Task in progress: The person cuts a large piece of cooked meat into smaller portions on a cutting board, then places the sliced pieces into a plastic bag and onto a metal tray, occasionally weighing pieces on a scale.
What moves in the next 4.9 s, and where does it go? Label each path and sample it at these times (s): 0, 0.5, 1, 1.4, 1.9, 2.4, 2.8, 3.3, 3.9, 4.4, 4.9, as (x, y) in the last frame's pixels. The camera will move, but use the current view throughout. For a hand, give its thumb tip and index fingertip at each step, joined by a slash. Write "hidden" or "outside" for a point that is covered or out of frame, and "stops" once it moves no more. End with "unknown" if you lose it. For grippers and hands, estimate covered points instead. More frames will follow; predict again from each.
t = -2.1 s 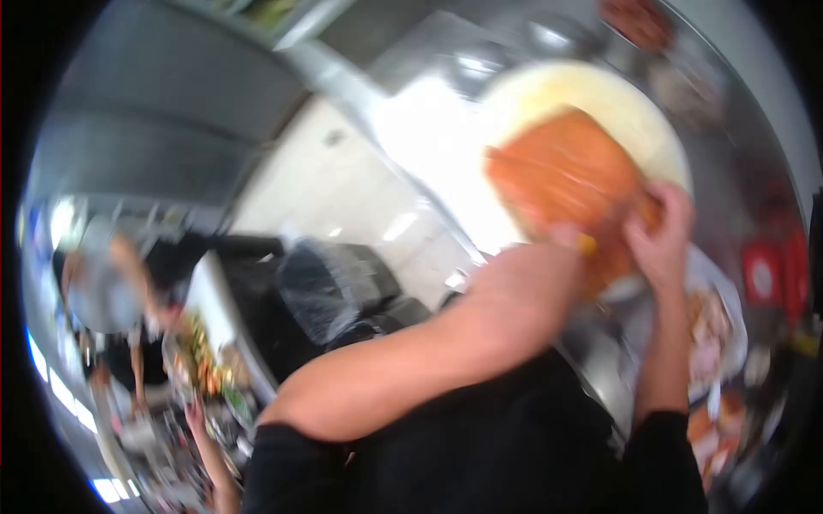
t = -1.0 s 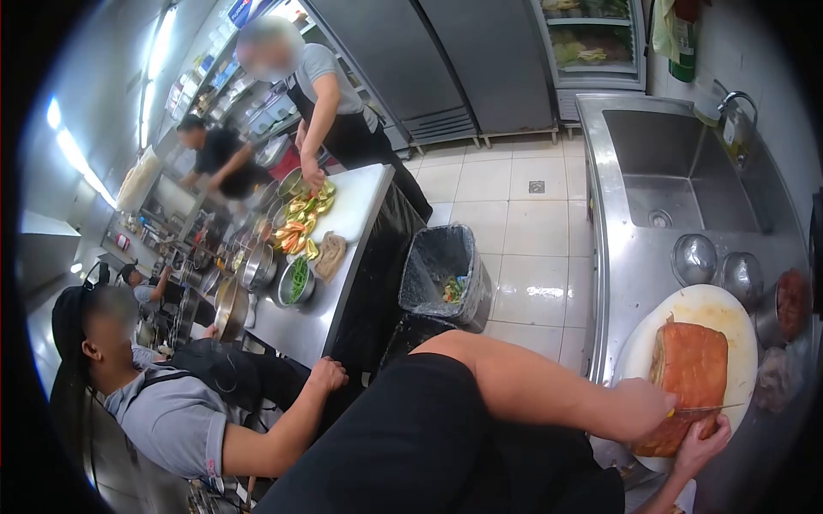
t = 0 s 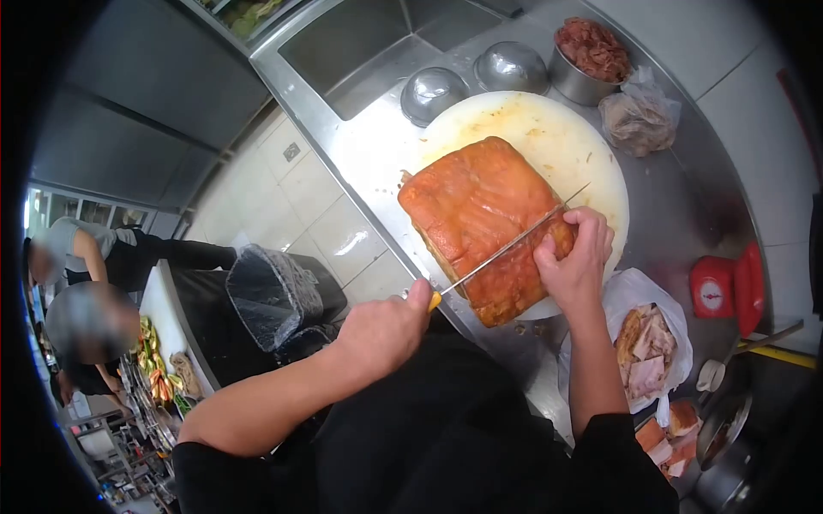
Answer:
long knife with yellow handle: (502, 251) (493, 255) (488, 265) (488, 262) (477, 269) (484, 264) (488, 254) stops
large slab of roast pork: (486, 226) (491, 228) (497, 222) (503, 216) (500, 217) (500, 211) (494, 217) (497, 215) (492, 214) (483, 225) (484, 208)
left hand: (424, 313)/(408, 302) (417, 315)/(413, 303) (434, 312)/(434, 290) (432, 307)/(430, 285) (425, 311)/(427, 297) (438, 305)/(438, 291) (430, 301)/(434, 285) (434, 297)/(435, 283) (441, 296)/(434, 279) (441, 299)/(433, 288) (439, 292)/(437, 279)
right hand: (549, 242)/(570, 217) (560, 198)/(575, 185) (526, 156)/(524, 136) (530, 148)/(530, 131) (530, 145)/(530, 121) (537, 141)/(522, 120) (540, 152)/(528, 123) (544, 152)/(528, 123) (527, 166)/(521, 123) (517, 175)/(502, 134) (525, 168)/(513, 126)

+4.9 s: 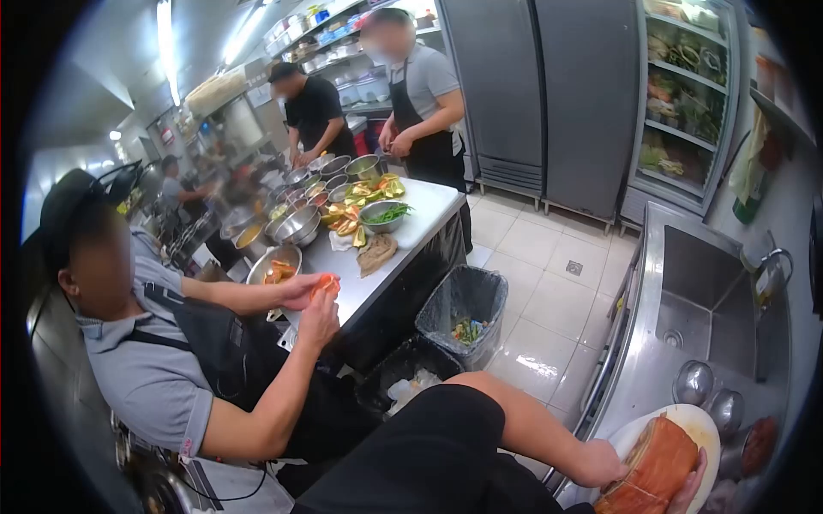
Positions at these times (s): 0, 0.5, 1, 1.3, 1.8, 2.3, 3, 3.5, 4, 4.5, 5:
long knife with yellow handle: (642, 490) (645, 492) (643, 489) (642, 488) (640, 488) (655, 491) (688, 415) (681, 451) (678, 466) stops
large slab of roast pork: (653, 469) (650, 470) (649, 474) (647, 475) (648, 476) (679, 457) (683, 450) (664, 467) (665, 467) (662, 465) (660, 459)
browned end piece of roast pork: hidden hidden hidden hidden hidden (646, 513) outside stops
left hand: (604, 478)/(609, 472) (608, 481)/(610, 474) (604, 479)/(609, 469) (605, 477)/(608, 470) (611, 476)/(606, 468) (619, 481)/(621, 464) (651, 423)/(652, 408) (622, 459)/(634, 443) (630, 474)/(631, 463) (622, 473)/(624, 465) (613, 473)/(617, 465)
right hand: (687, 473)/(702, 449) (697, 475)/(703, 451) (693, 476)/(697, 452) (688, 476)/(696, 454) (674, 482)/(704, 463) (611, 507)/(666, 496) (691, 459)/(712, 460) (665, 496)/(688, 486) (654, 507)/(686, 491) stops

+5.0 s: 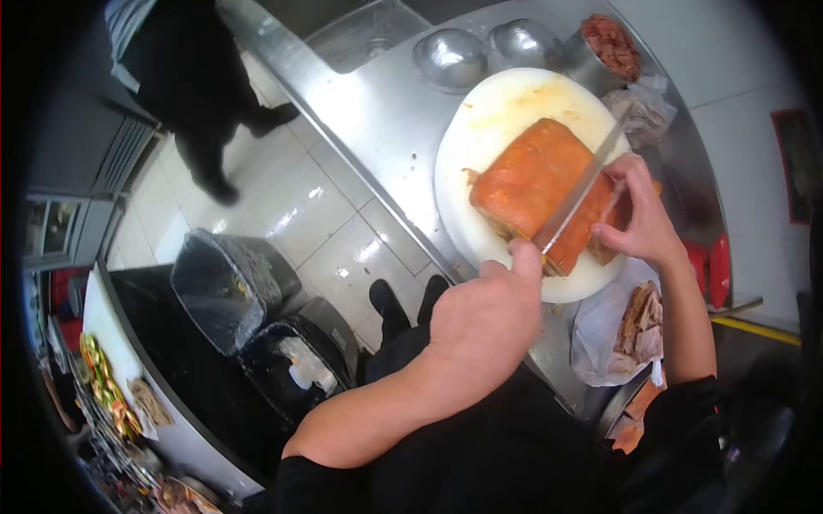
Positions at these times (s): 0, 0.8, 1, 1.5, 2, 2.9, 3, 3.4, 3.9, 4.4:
large slab of roast pork: (543, 193) (564, 193) (563, 193) (564, 193) (563, 193) (579, 196) stops
left hand: (515, 288)/(506, 273) (534, 279)/(516, 269) (540, 279)/(520, 270) (544, 275)/(526, 269) (539, 278)/(518, 265) (541, 272)/(516, 262) (539, 270)/(515, 261) (543, 272)/(520, 264) stops
right hand: (600, 227)/(611, 173) (600, 192)/(605, 167) (598, 188)/(601, 163) (597, 189)/(602, 161) (595, 189)/(600, 163) (657, 150)/(656, 135) (651, 158)/(651, 143) (598, 183)/(600, 162) stops

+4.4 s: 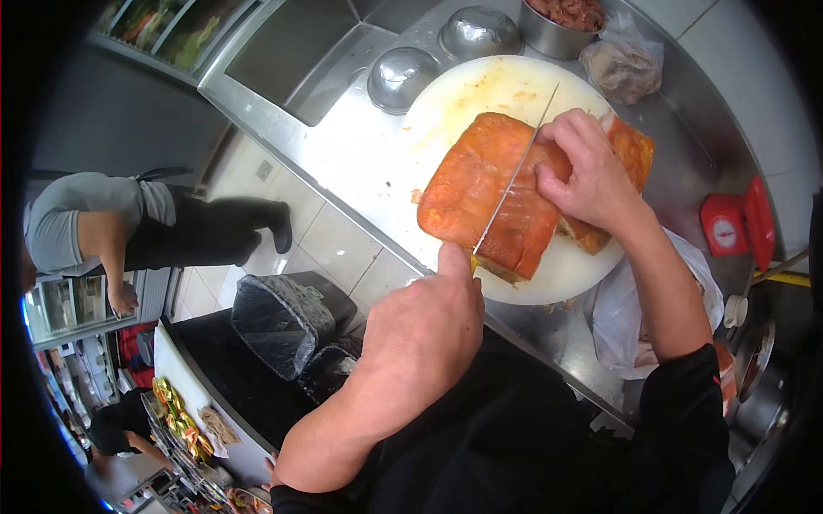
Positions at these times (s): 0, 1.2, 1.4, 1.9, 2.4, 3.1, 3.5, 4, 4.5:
long knife with yellow handle: (512, 181) (491, 215) (512, 189) (484, 232) (513, 217) (503, 194) (500, 205) (499, 196) (507, 191)
left hand: (471, 289)/(445, 282) (440, 329)/(411, 324) (469, 292)/(437, 282) (431, 342)/(405, 331) (479, 283)/(469, 275) (460, 288)/(436, 272) (444, 292)/(424, 280) (425, 282)/(424, 270) (448, 270)/(429, 260)
right hand: (549, 166)/(546, 139) (548, 165)/(548, 141) (546, 167)/(547, 144) (545, 165)/(547, 141) (545, 159)/(552, 127) (532, 84)/(551, 89) (475, 151)/(459, 87) (470, 121)/(473, 70) (483, 108)/(480, 65)

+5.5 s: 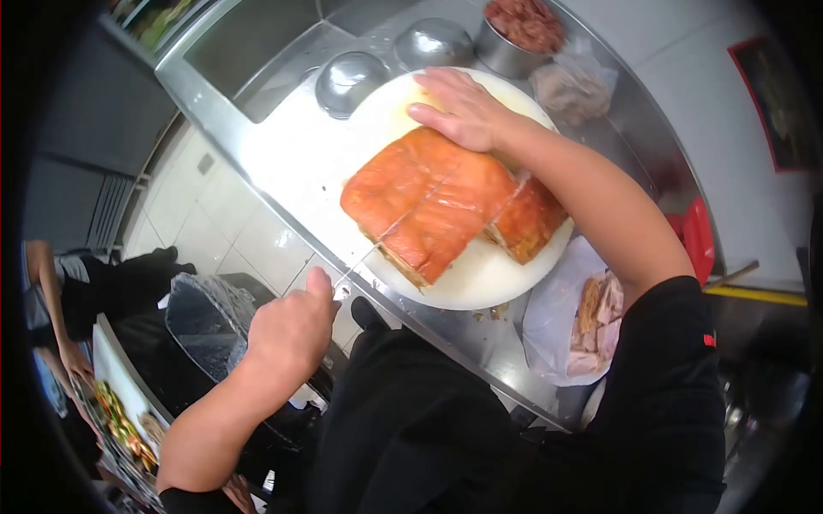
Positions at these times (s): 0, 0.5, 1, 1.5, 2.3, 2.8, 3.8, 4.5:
long knife with yellow handle: (383, 236) (441, 164) (419, 97) (411, 176) (497, 229) (503, 227) (471, 259) (380, 331)
large slab of roast pork: (424, 203) (424, 203) (455, 82) stops
browned end piece of roast pork: (529, 218) (529, 218) (524, 217) (524, 216) (486, 242) (485, 242) (471, 232) (459, 211)
rectangular strip of roast pork: hidden (441, 209) (447, 144) stops
left hand: (341, 296)/(318, 282) (367, 220)/(355, 198) (328, 94)/(326, 81) (342, 285)/(332, 250) (434, 319)/(420, 293) (441, 315)/(426, 292) (410, 342)/(390, 327) (313, 404)/(293, 379)
right hand: (412, 114)/(420, 74) (459, 217)/(418, 173) (499, 175)/(535, 109) (534, 215)/(565, 158) (493, 319)/(570, 243) (494, 318)/(562, 235) (494, 289)/(525, 231) (542, 213)/(575, 154)

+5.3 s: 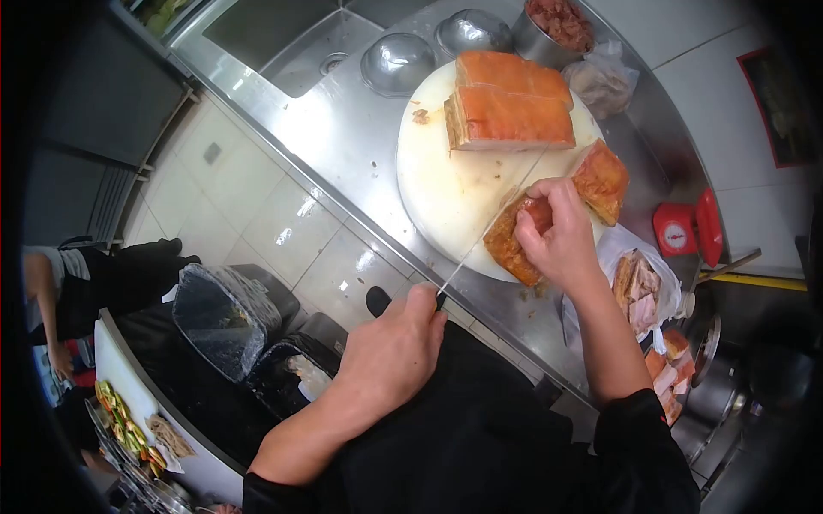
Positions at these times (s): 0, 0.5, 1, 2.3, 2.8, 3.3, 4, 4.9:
long knife with yellow handle: (486, 231) (464, 270) (461, 272) (474, 243) (533, 229) (500, 278) (506, 243) (474, 231)
browned end piece of roast pork: (521, 238) (519, 240) (519, 238) (546, 233) (535, 236) (531, 234) (531, 240) (536, 227)
thin slice of pork: hidden hidden hidden hidden hidden hidden (520, 210) (511, 183)
left hand: (441, 318)/(427, 299) (407, 363)/(389, 353) (407, 356)/(393, 346) (422, 339)/(400, 327) (476, 328)/(461, 314) (444, 380)/(429, 374) (455, 328)/(445, 318) (431, 328)/(412, 307)
right hand: (526, 217)/(534, 198) (527, 215)/(536, 196) (524, 215)/(534, 196) (535, 268)/(573, 229) (558, 231)/(566, 208) (551, 226)/(556, 207) (547, 229)/(551, 210) (546, 256)/(566, 194)

